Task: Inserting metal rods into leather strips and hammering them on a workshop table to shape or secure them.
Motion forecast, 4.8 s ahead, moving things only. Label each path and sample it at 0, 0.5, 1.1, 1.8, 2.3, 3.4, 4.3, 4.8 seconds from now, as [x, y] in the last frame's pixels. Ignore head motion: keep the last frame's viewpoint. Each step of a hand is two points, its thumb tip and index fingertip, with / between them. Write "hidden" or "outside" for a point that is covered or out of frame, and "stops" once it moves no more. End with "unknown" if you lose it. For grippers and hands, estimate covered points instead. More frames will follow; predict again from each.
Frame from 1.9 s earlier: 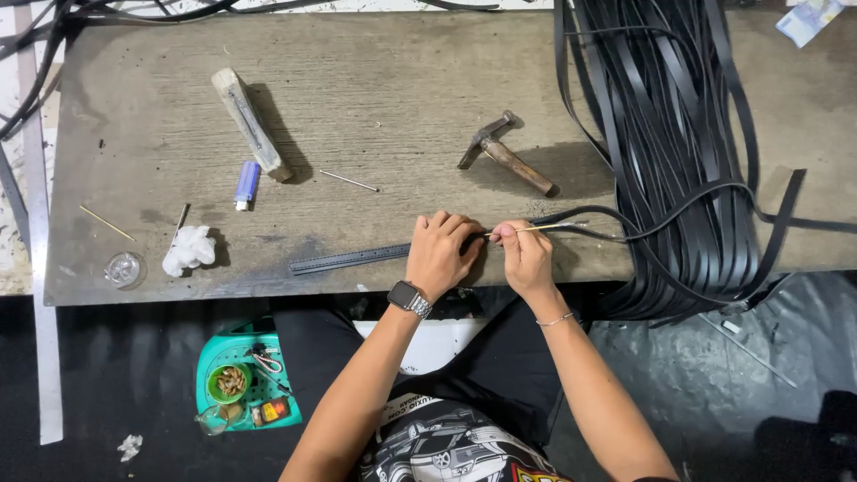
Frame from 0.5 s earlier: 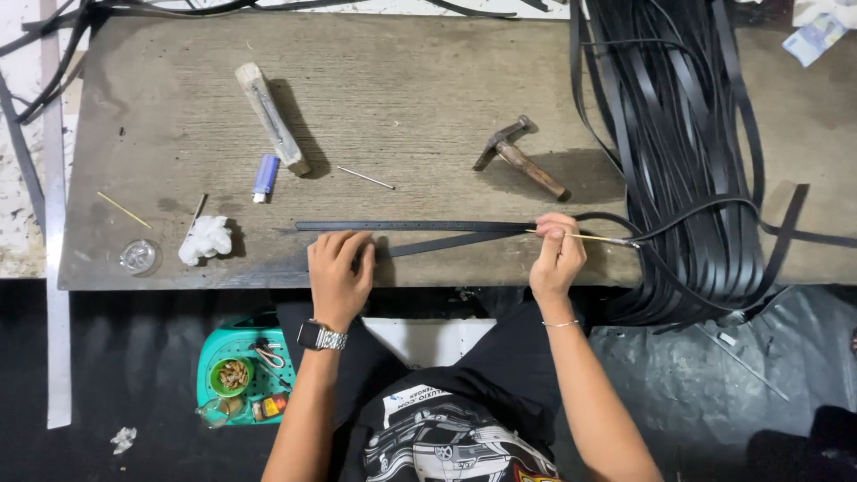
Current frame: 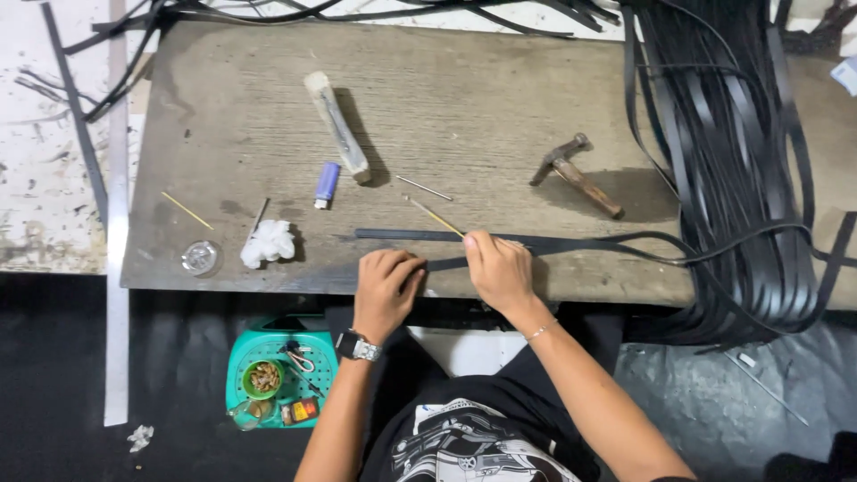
long brass rod: [437, 217] [379, 204] stops
short silver metal punch: [424, 187] [424, 187] [424, 187] [424, 187] [424, 187] [424, 187] [461, 239] [432, 237]
black leather strip: [643, 234] [622, 234] [647, 237] [680, 239] [472, 30] [494, 23] stops
left hand: [422, 271]/[423, 262] [420, 272]/[420, 264] [431, 279]/[440, 278] [428, 262]/[420, 289] [472, 259]/[468, 272] [436, 250]/[440, 245] [457, 250]/[462, 240] [432, 238]/[430, 221]
right hand: [467, 240]/[473, 246] [430, 223]/[429, 208] [551, 260]/[536, 267] [673, 240]/[660, 251] [480, 122]/[481, 91] [447, 207]/[454, 189] [479, 254]/[478, 243] [461, 275]/[462, 231]

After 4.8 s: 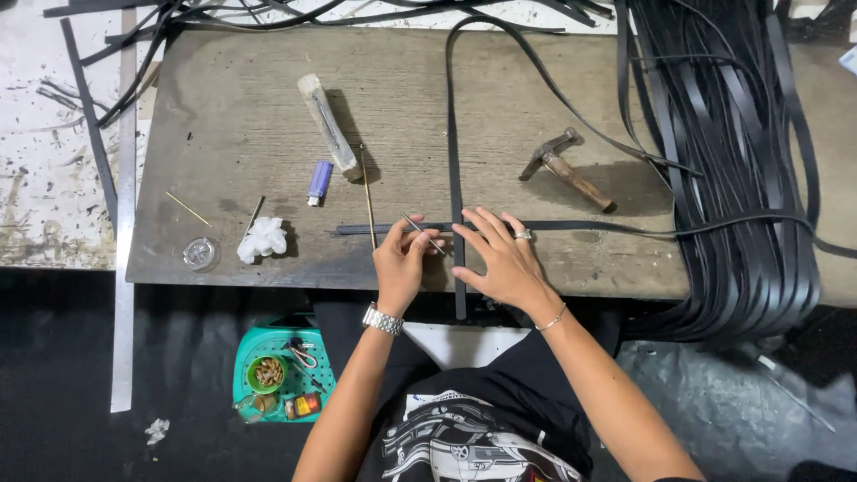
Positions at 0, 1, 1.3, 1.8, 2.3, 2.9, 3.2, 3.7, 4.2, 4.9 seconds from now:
short silver metal punch: [423, 233] [440, 224] [446, 221] [449, 223] [459, 228] [444, 225] [443, 223] [449, 227] [458, 233] [463, 234]
left hand: [423, 234]/[421, 218] [436, 227]/[439, 205] [443, 226]/[447, 203] [447, 231]/[453, 207] [461, 240]/[468, 228] [447, 225]/[454, 220] [451, 226]/[457, 222] [455, 230]/[458, 226] [461, 239]/[467, 234] [462, 240]/[470, 237]
right hand: [451, 270]/[453, 227] [453, 273]/[455, 225] [454, 273]/[459, 226] [455, 272]/[461, 228] [455, 272]/[460, 227] [451, 271]/[459, 228] [452, 271]/[459, 226] [455, 271]/[459, 227] [487, 226]/[496, 194] [549, 193]/[558, 182]

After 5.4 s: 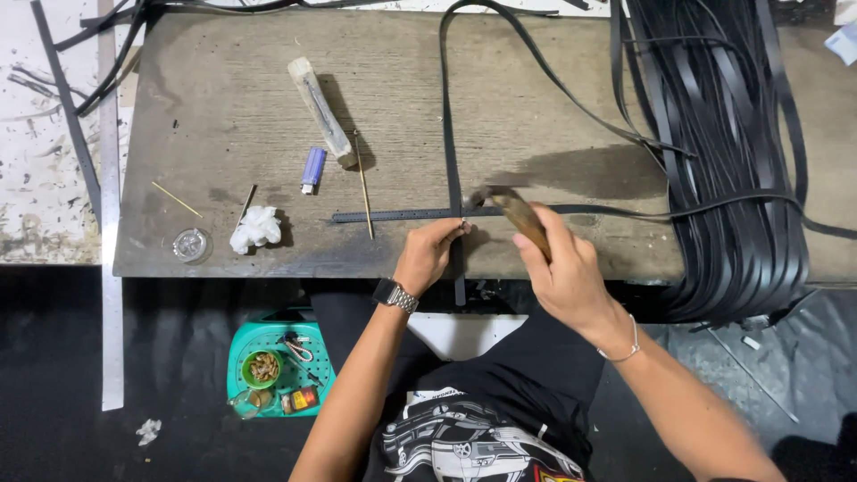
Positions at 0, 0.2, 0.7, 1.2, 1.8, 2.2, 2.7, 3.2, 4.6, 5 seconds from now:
wooden-handled hammer: [520, 217] [504, 227] [534, 162] [535, 163] [535, 163] [535, 163] [536, 164] [511, 224] [534, 176] [534, 176]
short silver metal punch: [465, 225] [463, 229] [460, 222] [440, 210] [445, 211] [449, 215] [465, 225] [462, 223] [435, 209] [441, 210]
left hand: [455, 230]/[468, 221] [455, 231]/[468, 220] [459, 227]/[464, 225] [441, 212]/[448, 209] [449, 216]/[454, 215] [450, 219]/[458, 220] [459, 226]/[467, 222] [460, 228]/[468, 221] [438, 212]/[442, 209] [444, 215]/[448, 211]
right hand: [518, 240]/[522, 212] [503, 248]/[510, 221] [533, 187]/[524, 156] [451, 260]/[461, 224] [452, 262]/[461, 222] [454, 263]/[460, 225] [536, 189]/[551, 172] [512, 248]/[522, 242] [450, 261]/[457, 224] [449, 262]/[457, 222]

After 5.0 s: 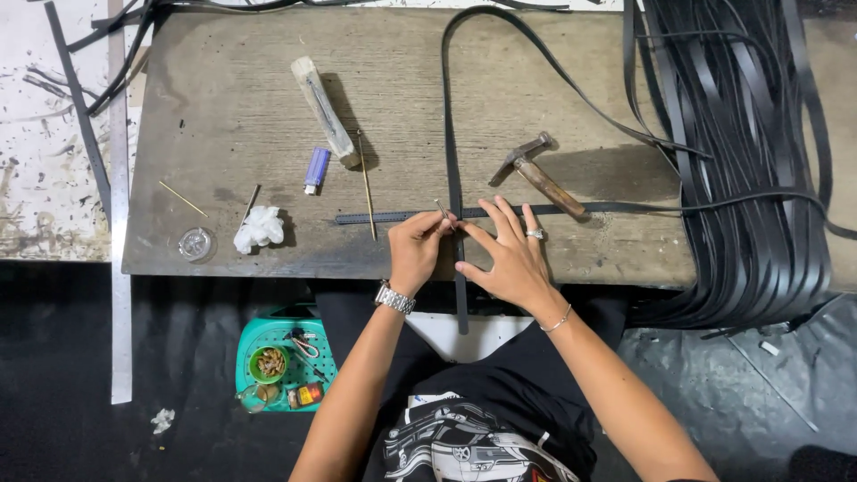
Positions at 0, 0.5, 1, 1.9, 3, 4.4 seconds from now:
wooden-handled hammer: [541, 178] [541, 178] [538, 176] [517, 220] [539, 180] [518, 220]
short silver metal punch: [445, 213] [448, 216] [459, 222] [463, 225] [444, 213] [460, 219]
left hand: [448, 219]/[452, 214] [450, 222]/[457, 220] [456, 225]/[467, 222] [460, 230]/[469, 225] [449, 218]/[453, 217] [454, 227]/[464, 223]
right hand: [453, 266]/[461, 226] [454, 265]/[460, 226] [532, 189]/[549, 179] [514, 236]/[513, 234] [454, 261]/[458, 222] [521, 246]/[522, 227]

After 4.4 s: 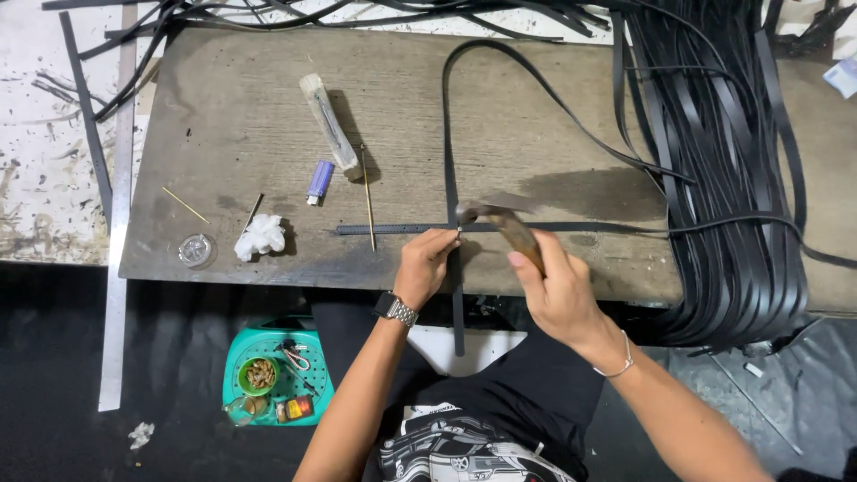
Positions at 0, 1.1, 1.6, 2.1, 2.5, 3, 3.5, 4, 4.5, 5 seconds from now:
wooden-handled hammer: [516, 234] [536, 197] [536, 197] [536, 197] [534, 189] [511, 242] [531, 205] stops
short silver metal punch: [458, 233] [444, 231] [447, 227] [452, 229] [458, 232] [459, 238] [460, 234] [446, 227] stops
black leather strip: [462, 47] [459, 57] [459, 59] [459, 59] [459, 59] [459, 59] [459, 59] [454, 63] stops
left hand: [452, 240]/[461, 237] [442, 226]/[447, 228] [450, 234]/[454, 233] [452, 236]/[461, 230] [455, 238]/[463, 233] [454, 241]/[463, 236] [457, 240]/[462, 236] [451, 235]/[452, 236] stops
right hand: [518, 259]/[519, 241] [449, 272]/[456, 235] [451, 275]/[459, 238] [452, 273]/[465, 243] [534, 203]/[552, 197] [507, 254]/[513, 247] [526, 218]/[541, 207] [455, 264]/[457, 230] [449, 280]/[460, 241] [450, 280]/[461, 242]

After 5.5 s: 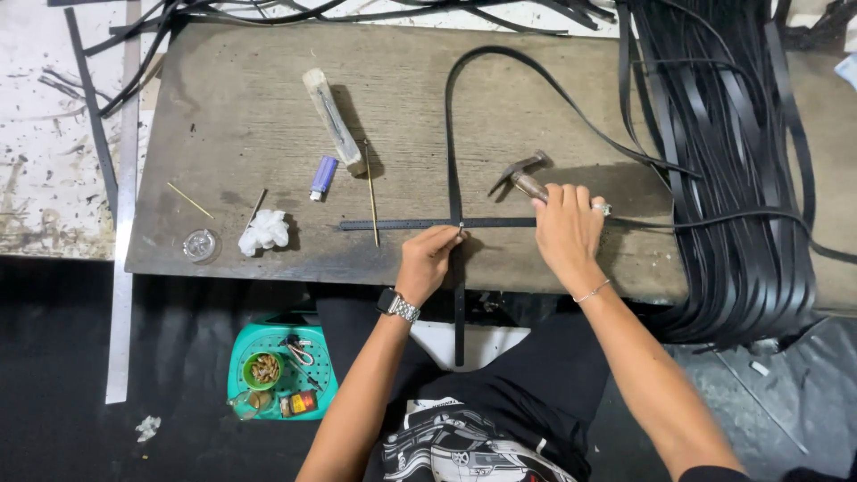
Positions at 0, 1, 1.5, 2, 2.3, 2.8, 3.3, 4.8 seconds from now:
right hand: [534, 204]/[549, 192] [537, 213]/[551, 195] [456, 258]/[457, 223] [455, 269]/[463, 236] [456, 270]/[462, 237] [502, 226]/[510, 201] [538, 190]/[548, 191] [460, 256]/[459, 218]

